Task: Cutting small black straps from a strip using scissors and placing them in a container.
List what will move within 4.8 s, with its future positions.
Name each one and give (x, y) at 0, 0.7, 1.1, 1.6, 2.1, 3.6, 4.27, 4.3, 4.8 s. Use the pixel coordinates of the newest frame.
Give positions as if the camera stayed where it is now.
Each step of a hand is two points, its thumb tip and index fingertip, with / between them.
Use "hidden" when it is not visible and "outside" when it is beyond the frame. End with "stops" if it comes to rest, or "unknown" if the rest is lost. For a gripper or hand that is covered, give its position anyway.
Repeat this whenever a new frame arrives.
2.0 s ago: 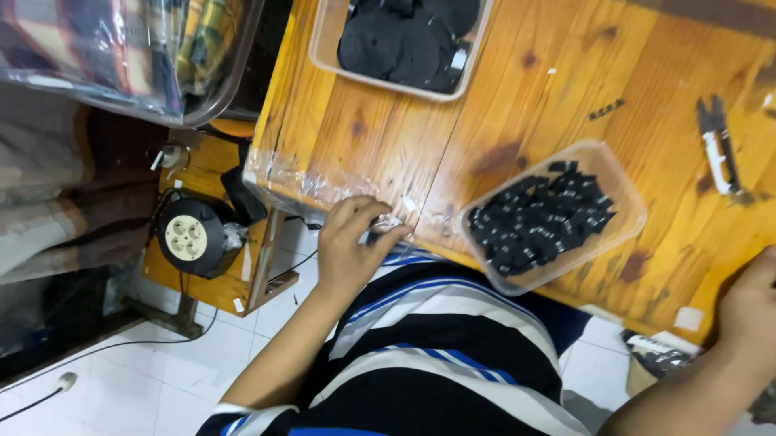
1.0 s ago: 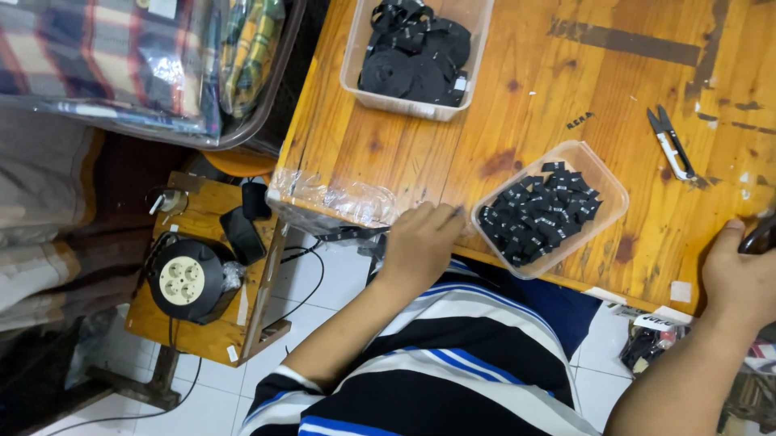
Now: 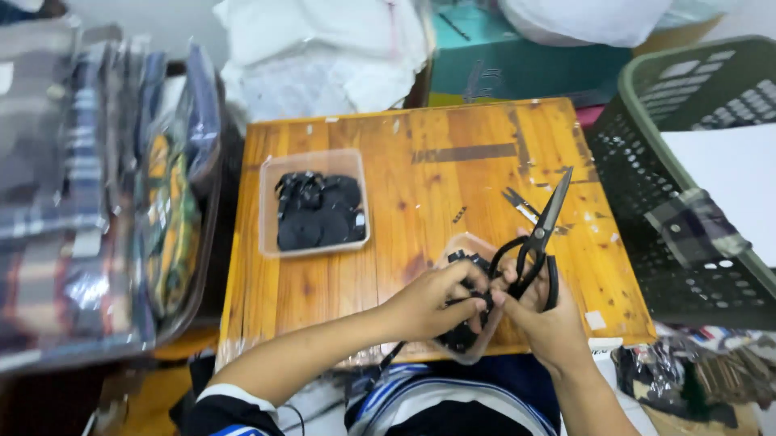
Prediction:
large black scissors: (538, 240) (535, 385) (490, 392) (495, 377) (490, 373) (486, 369) (516, 305) (512, 306) (517, 330)
long black label strip: (480, 294) (393, 332) (375, 352) (459, 311) (451, 315) (452, 309) (464, 335) (466, 341) (479, 372)
left hand: (484, 305)/(481, 295) (454, 288)/(459, 296) (454, 304)/(454, 324) (451, 317)/(457, 326) (454, 323)/(459, 342) (457, 316)/(458, 333) (463, 338)/(469, 344) (466, 342)/(472, 349) (481, 379)/(492, 380)
right hand: (496, 294)/(519, 232) outside/(516, 377) (497, 421)/(473, 372) (517, 411)/(478, 362) (504, 400)/(474, 369) (496, 389)/(466, 376) (492, 340)/(495, 302) (485, 342)/(491, 303) (487, 366)/(492, 318)

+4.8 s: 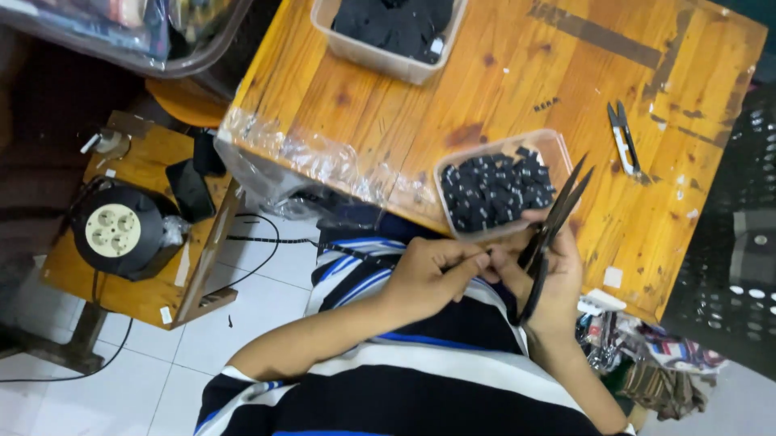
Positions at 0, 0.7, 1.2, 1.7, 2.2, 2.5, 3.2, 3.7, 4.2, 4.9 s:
large black scissors: (546, 236) (568, 301) (507, 301) (499, 289) (498, 280) (496, 278) (496, 281) (497, 282) (483, 285) (498, 288)
long black label strip: (483, 254) (431, 233) (450, 221) (465, 221) (465, 219) (463, 219) (464, 219) (464, 219) (455, 225) (465, 220)
left hand: (483, 259)/(493, 266) (457, 232)/(464, 234) (451, 223)/(452, 226) (465, 222)/(467, 223) (467, 220)/(469, 230) (466, 221)/(468, 228) (466, 220)/(469, 229) (465, 219)/(468, 228) (457, 223)/(462, 237) (463, 223)/(467, 229)
right hand: (493, 254)/(524, 214) (548, 341)/(524, 259) (492, 330)/(492, 271) (504, 323)/(494, 281) (505, 311)/(489, 274) (503, 307)/(491, 275) (502, 310)/(492, 279) (497, 308)/(488, 277) (484, 313)/(478, 283) (497, 318)/(490, 291)

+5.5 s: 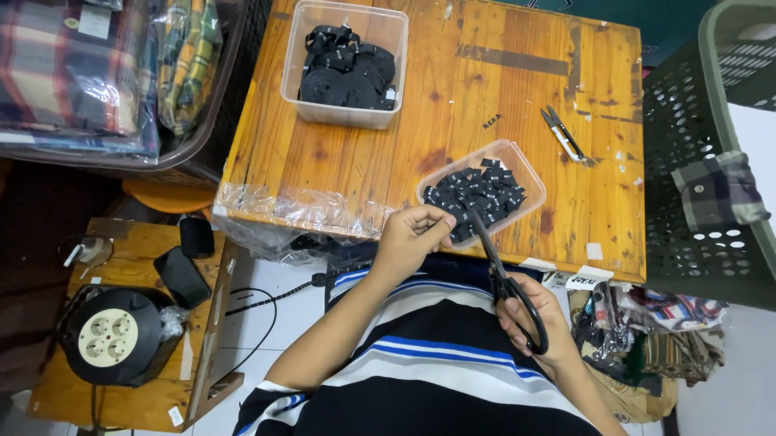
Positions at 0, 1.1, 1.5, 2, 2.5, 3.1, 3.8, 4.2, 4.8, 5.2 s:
large black scissors: (501, 276) (529, 190) (549, 165) (520, 254) (492, 251) (485, 242) stops
long black label strip: (453, 220) (470, 209) (476, 197) (461, 188) stops
left hand: (452, 220)/(455, 230) (467, 206)/(471, 209) (471, 205)/(477, 209) (460, 189)/(465, 192) (458, 186)/(463, 183) (470, 186)/(474, 181) (468, 186)/(471, 183) (468, 185)/(472, 183) (468, 185)/(472, 185) (463, 184)/(465, 187)
right hand: (505, 299)/(492, 282) (492, 210)/(513, 180) (503, 192)/(536, 165) (513, 272)/(504, 241) (493, 270)/(482, 240) (487, 250)/(473, 233) stops

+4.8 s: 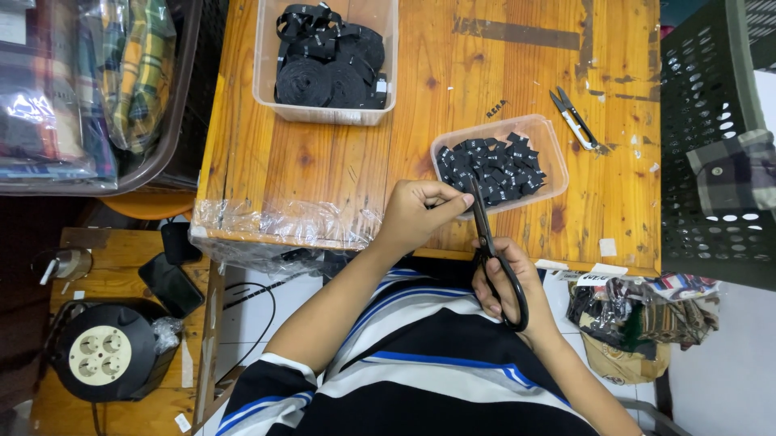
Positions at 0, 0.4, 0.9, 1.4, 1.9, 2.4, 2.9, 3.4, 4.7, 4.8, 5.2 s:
large black scissors: (490, 249) (491, 250) (548, 218) (531, 195) (543, 182) (519, 191) (534, 232) (510, 270) (488, 254) stops
left hand: (473, 197)/(477, 197) (466, 195)/(469, 197) (471, 199)/(473, 206) (470, 204)/(472, 213) (470, 216)/(476, 216) (461, 203)/(468, 205) (460, 210)/(468, 205) (456, 200)/(461, 201) (461, 203)/(467, 213) stops
right hand: (490, 257)/(474, 245) (493, 260)/(476, 244) (507, 231)/(530, 205) (483, 212)/(513, 179) (496, 203)/(529, 168) (493, 205)/(514, 172) (502, 243)/(530, 199) (509, 288)/(481, 264) (489, 260)/(467, 251) stops

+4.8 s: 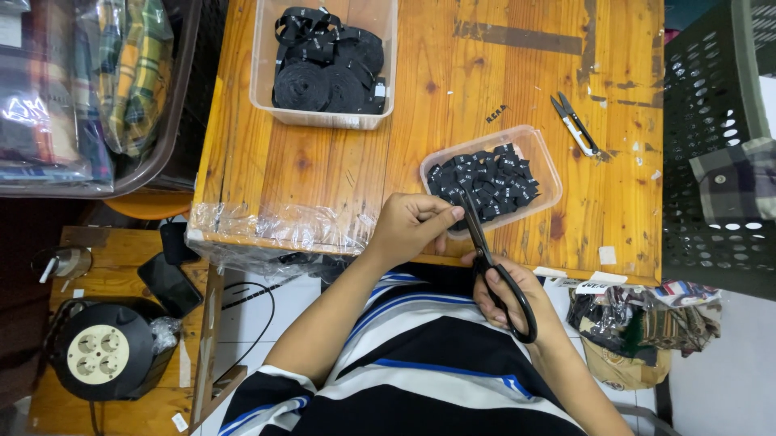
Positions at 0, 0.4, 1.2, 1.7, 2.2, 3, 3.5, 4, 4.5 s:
large black scissors: (486, 262) (486, 261) (486, 260) (491, 261) (487, 260) (514, 202) (542, 188) (524, 267) (490, 262)
long black label strip: (458, 210) (459, 210) (459, 210) (459, 209) (455, 207) (466, 225) (477, 217) (458, 207) (459, 204)
left hand: (460, 210)/(466, 220) (460, 210)/(466, 220) (462, 210)/(466, 222) (461, 210)/(466, 222) (458, 208)/(462, 221) (465, 225)/(468, 233) (459, 222)/(467, 227) (455, 205)/(462, 198) (460, 200)/(465, 199)
right hand: (489, 267)/(466, 259) (487, 267)/(465, 262) (484, 268)/(466, 265) (484, 272)/(470, 267) (482, 271)/(467, 270) (467, 227)/(497, 196) (496, 211)/(524, 183) (532, 290)/(504, 265) (501, 274)/(465, 260)

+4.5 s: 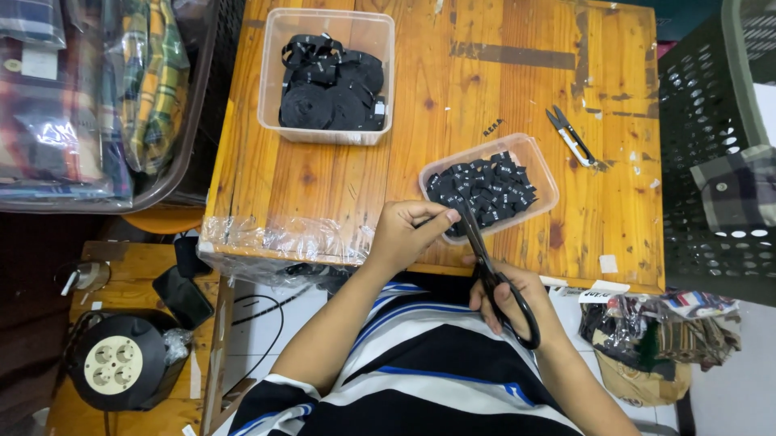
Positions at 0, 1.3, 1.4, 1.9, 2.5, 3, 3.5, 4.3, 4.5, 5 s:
large black scissors: (487, 269) (484, 264) (484, 265) (482, 264) (484, 265) (524, 210) (520, 244) (530, 223) (524, 221) (543, 222)
long black label strip: (456, 213) (455, 215) (455, 216) (454, 216) (454, 215) (457, 217) (455, 218) (464, 231) (465, 232) (471, 235)
left hand: (457, 210)/(462, 208) (458, 215)/(461, 217) (458, 215)/(461, 217) (458, 216)/(461, 218) (456, 214)/(463, 214) (455, 216)/(461, 222) (457, 219)/(463, 221) (461, 225)/(464, 235) (465, 232)/(466, 240) (461, 241)/(465, 245)
right hand: (498, 280)/(465, 268) (486, 270)/(462, 271) (486, 270)/(461, 271) (483, 270)/(462, 270) (483, 268)/(466, 272) (486, 222)/(497, 198) (584, 246)/(489, 250) (472, 240)/(507, 214) (472, 231)/(501, 209) (489, 232)/(516, 207)

